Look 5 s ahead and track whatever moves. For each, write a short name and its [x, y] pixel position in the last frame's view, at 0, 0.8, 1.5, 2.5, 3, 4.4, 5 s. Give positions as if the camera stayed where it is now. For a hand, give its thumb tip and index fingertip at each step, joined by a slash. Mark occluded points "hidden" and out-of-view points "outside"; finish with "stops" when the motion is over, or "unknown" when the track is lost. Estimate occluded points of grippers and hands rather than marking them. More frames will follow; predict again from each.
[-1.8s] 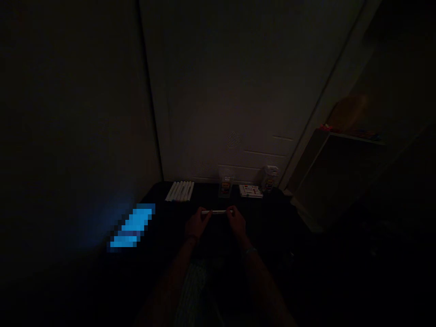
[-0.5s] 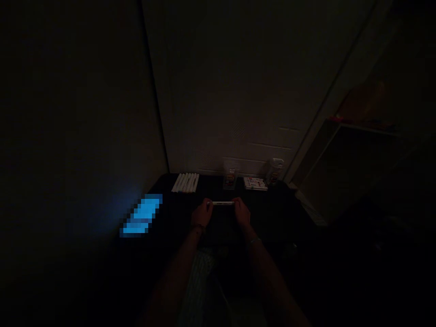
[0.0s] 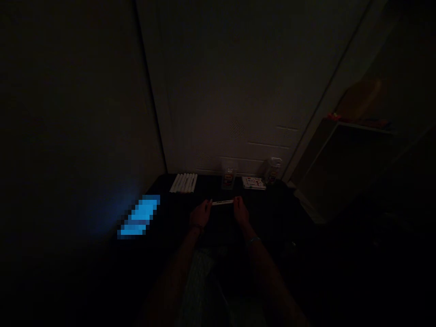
white marker pen: [223, 203] [222, 202] [222, 202] [222, 201] [221, 202] [222, 202] [211, 198]
left hand: [212, 203]/[211, 205] [211, 202]/[212, 202] [212, 202]/[211, 201] [211, 202]/[213, 201] [211, 202]/[212, 200] [210, 202]/[212, 203] [199, 199]/[202, 201]

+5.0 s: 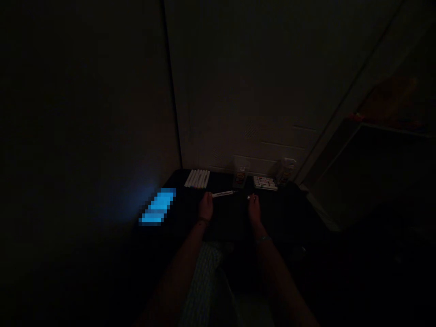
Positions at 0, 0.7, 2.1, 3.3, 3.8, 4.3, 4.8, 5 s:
white marker pen: [223, 194] [227, 198] [232, 199] stops
left hand: [211, 195]/[214, 196] [217, 196]/[219, 199] [223, 200]/[224, 199] [221, 198]/[221, 201] [221, 198]/[222, 199] stops
right hand: [254, 196]/[250, 197] [251, 196]/[247, 198] [246, 197]/[244, 199] stops

